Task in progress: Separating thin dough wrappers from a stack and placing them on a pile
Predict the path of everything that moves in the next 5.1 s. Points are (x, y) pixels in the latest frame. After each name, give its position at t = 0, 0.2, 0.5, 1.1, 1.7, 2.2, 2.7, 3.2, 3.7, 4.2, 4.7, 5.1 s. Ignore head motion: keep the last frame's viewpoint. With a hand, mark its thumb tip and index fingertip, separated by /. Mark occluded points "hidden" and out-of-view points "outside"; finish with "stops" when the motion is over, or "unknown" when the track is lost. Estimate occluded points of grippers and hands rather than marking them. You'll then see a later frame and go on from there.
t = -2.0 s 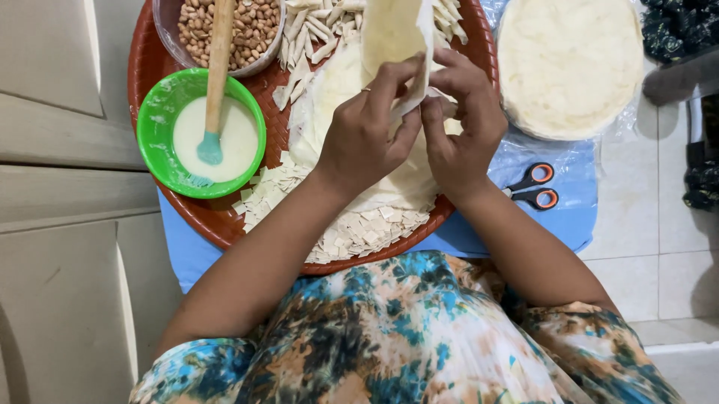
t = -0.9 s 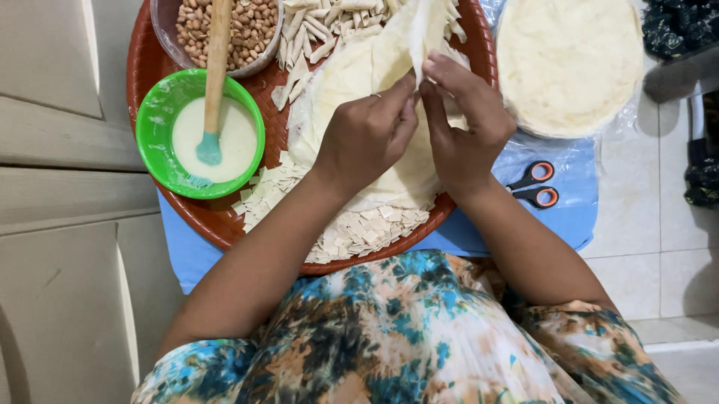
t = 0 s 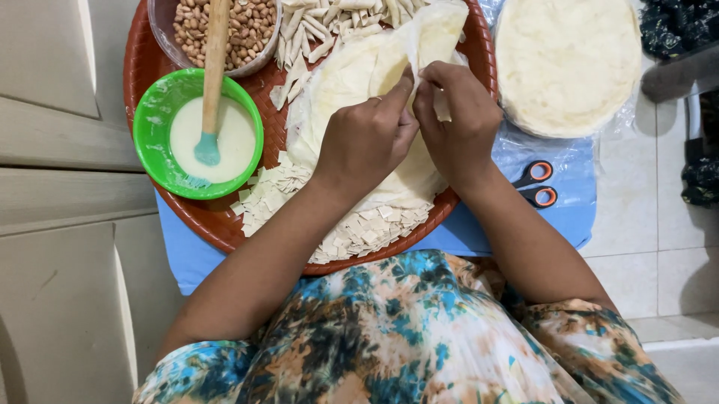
stuck-together thin dough wrappers: (433, 47) (433, 48) (430, 47) (433, 53) (428, 63) (420, 78) (408, 103) (408, 110) (403, 90) (405, 106) (406, 125) (409, 125)
single thin round dough wrapper: hidden hidden hidden hidden hidden hidden (433, 99) (431, 101) (427, 112) (436, 106) (432, 125) (439, 117)
left hand: (399, 113)/(410, 75) (401, 116)/(415, 71) (405, 107)/(407, 69) (404, 90)/(410, 78) (406, 92)/(409, 69) (424, 101)/(403, 103) (400, 77)/(394, 89) (408, 90)/(401, 94) (414, 89)/(402, 96) (402, 90)/(405, 82) (419, 91)/(398, 99) (411, 81)/(395, 93)
right hand: (431, 77)/(425, 79) (432, 74)/(432, 79) (425, 75)/(426, 77) (418, 76)/(415, 65) (441, 68)/(438, 66) (426, 70)/(429, 82) (453, 59)/(451, 74) (439, 62)/(442, 52) (443, 73)/(444, 76) (453, 62)/(457, 59) (428, 75)/(434, 83) (454, 59)/(456, 71)

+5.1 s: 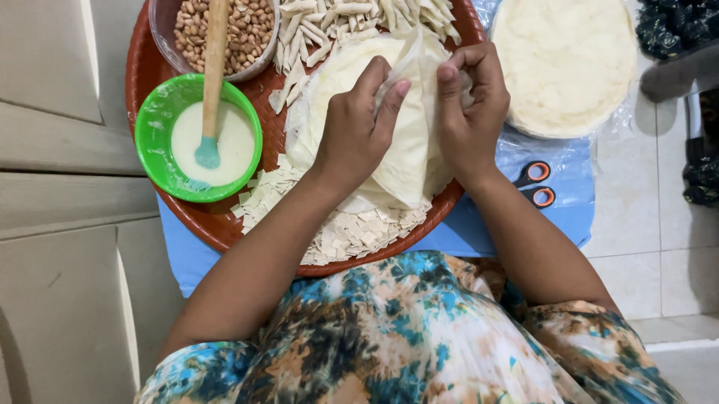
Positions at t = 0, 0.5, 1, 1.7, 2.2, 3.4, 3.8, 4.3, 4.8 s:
stuck-together thin dough wrappers: (404, 126) (404, 121) (396, 125) (392, 146) (388, 125) (383, 31) (405, 109) (389, 131) (380, 139)
single thin round dough wrapper: (434, 118) (439, 112) (437, 112) (427, 137) (432, 121) hidden hidden (413, 130) (409, 136)
left hand: (405, 82)/(389, 94) (397, 77)/(380, 94) (396, 84)/(400, 74) (403, 83)/(401, 94) (387, 71)/(389, 62) (413, 63)/(440, 8) (405, 95)/(399, 47) (394, 71)/(388, 87) (392, 79)/(388, 75)
right hand: (447, 60)/(450, 73) (465, 54)/(464, 65) (459, 54)/(454, 50) (424, 72)/(431, 81) (452, 53)/(456, 63) (449, 59)/(449, 43) (409, 63)/(409, 70) (405, 64)/(408, 79) (405, 70)/(413, 86)

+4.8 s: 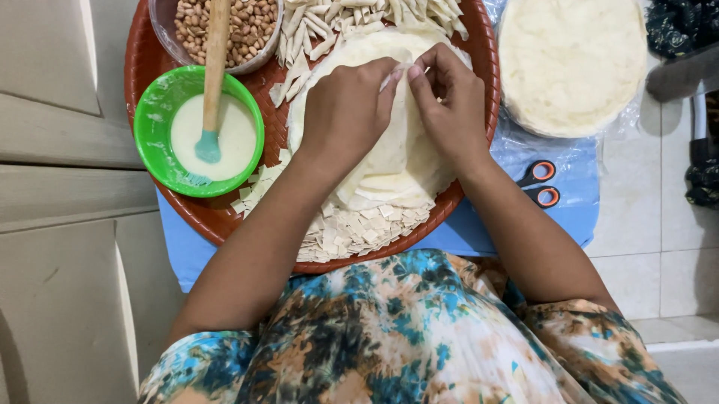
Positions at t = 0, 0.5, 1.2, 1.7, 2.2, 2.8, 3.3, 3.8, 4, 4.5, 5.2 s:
stuck-together thin dough wrappers: (384, 137) (367, 145) (368, 154) (357, 149) (350, 159) (348, 154) (363, 151) (348, 133) (344, 127) (333, 108) (326, 72)
single thin round dough wrapper: (413, 135) (407, 137) (407, 135) (399, 136) (397, 138) (398, 140) (408, 144) (403, 133) (401, 129) (406, 115) (425, 78)
left hand: (397, 76)/(393, 72) (390, 73)/(379, 81) (395, 70)/(403, 64) (379, 69)/(391, 63) (392, 79)/(409, 71) (394, 72)/(404, 67) (397, 61)/(379, 73) (370, 43)/(348, 55) (363, 37)/(342, 53) (334, 10)/(327, 26) outside/(232, 32)
right hand: (412, 67)/(419, 84) (408, 75)/(418, 69) (417, 65)/(415, 64) (411, 67)/(418, 80) (406, 68)/(408, 70) (411, 66)/(406, 81) (414, 64)/(416, 83) (420, 60)/(424, 81) (422, 58)/(426, 80) (442, 46)/(440, 68) (489, 23)/(484, 47)

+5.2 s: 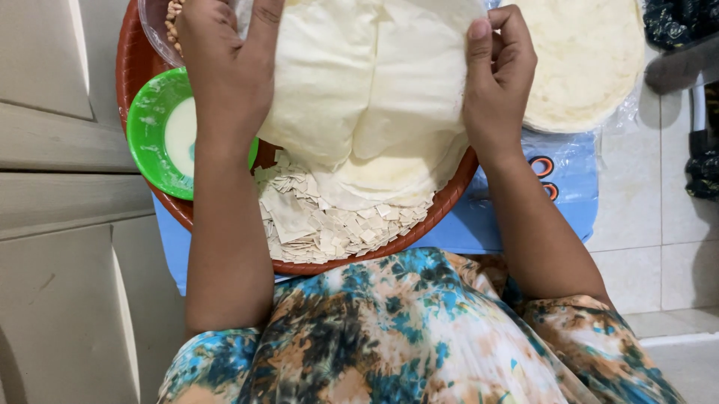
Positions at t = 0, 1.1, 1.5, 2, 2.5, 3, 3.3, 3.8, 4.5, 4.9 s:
stuck-together thin dough wrappers: (317, 73) (248, 64) (244, 56) (259, 57) (398, 30) (417, 48) (413, 56) (420, 47) (396, 58) (398, 83)
single thin round dough wrapper: (418, 76) (521, 12) (377, 84) (376, 106) (375, 120) stops
left hand: outside/(220, 35) outside outside outside/(191, 16) (408, 81)/(415, 31) (427, 92)/(430, 31) (427, 96)/(421, 37) (407, 92)/(420, 37) (405, 75)/(406, 92) (398, 59)/(393, 74)
right hand: (481, 20)/(477, 44) (462, 1)/outside (383, 158)/(366, 143) (381, 181)/(382, 168) (406, 60)/(416, 48) (433, 55)/(426, 52) (422, 62)/(432, 59) (438, 59)/(439, 23) (436, 61)/(439, 12) (429, 57)/(426, 45)

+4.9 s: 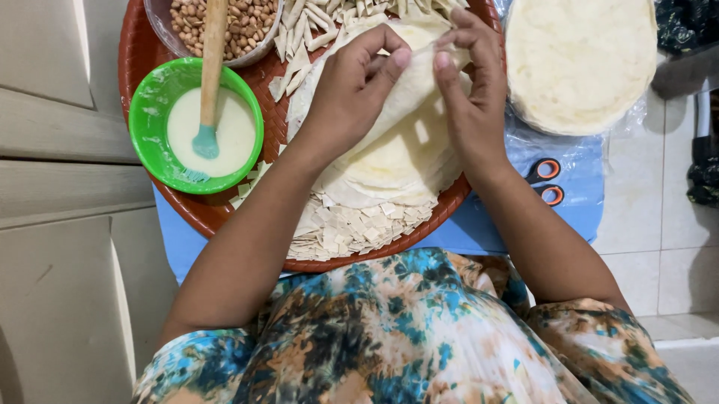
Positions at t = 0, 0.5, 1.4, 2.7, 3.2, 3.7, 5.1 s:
stuck-together thin dough wrappers: (410, 79) (446, 36) (440, 65) (437, 74) (425, 61) (393, 39) (414, 53)
left hand: (412, 54)/(405, 69) (411, 68)/(424, 46) (438, 107)/(437, 58) (410, 57)/(401, 53) (396, 59)/(396, 24) (386, 33)/(368, 45) (441, 85)/(443, 64)
right hand: (443, 53)/(441, 41) (446, 57)/(447, 61) (457, 45)/(452, 51) (527, 9)/(515, 45) (481, 25)/(488, 24) (418, 103)/(427, 50) (448, 68)/(452, 65)

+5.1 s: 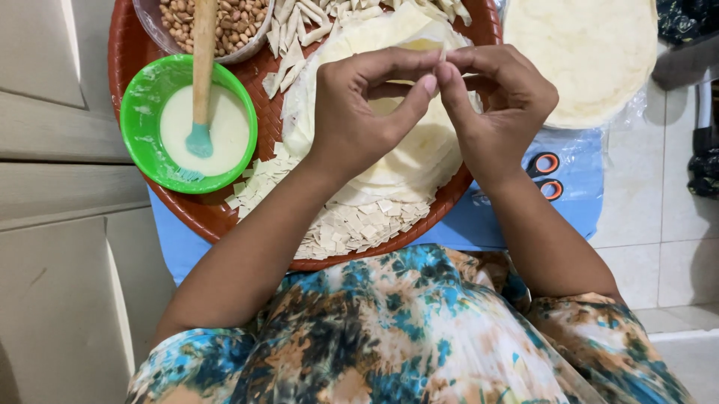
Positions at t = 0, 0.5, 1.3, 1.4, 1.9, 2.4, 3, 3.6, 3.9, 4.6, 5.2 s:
stuck-together thin dough wrappers: (410, 47) (408, 64) (409, 88) (410, 89) (414, 90) stops
left hand: (439, 81)/(441, 58) (443, 109)/(433, 112) (411, 152)/(413, 153) (412, 155)/(412, 150) (415, 160)/(419, 155) (410, 157)/(411, 149) (408, 157)/(412, 153) (407, 158)/(405, 154) (409, 158)/(402, 149) (411, 168)/(407, 141) (404, 149)/(403, 136)
right hand: (445, 62)/(450, 59) (435, 109)/(440, 106) (417, 146)/(419, 134) (417, 150)/(420, 138) (421, 149)/(423, 145) (419, 148)/(419, 144) (421, 144)/(419, 144) (418, 148)/(421, 152) (417, 147)/(415, 134) (417, 144)/(417, 142) (407, 143)/(414, 133)

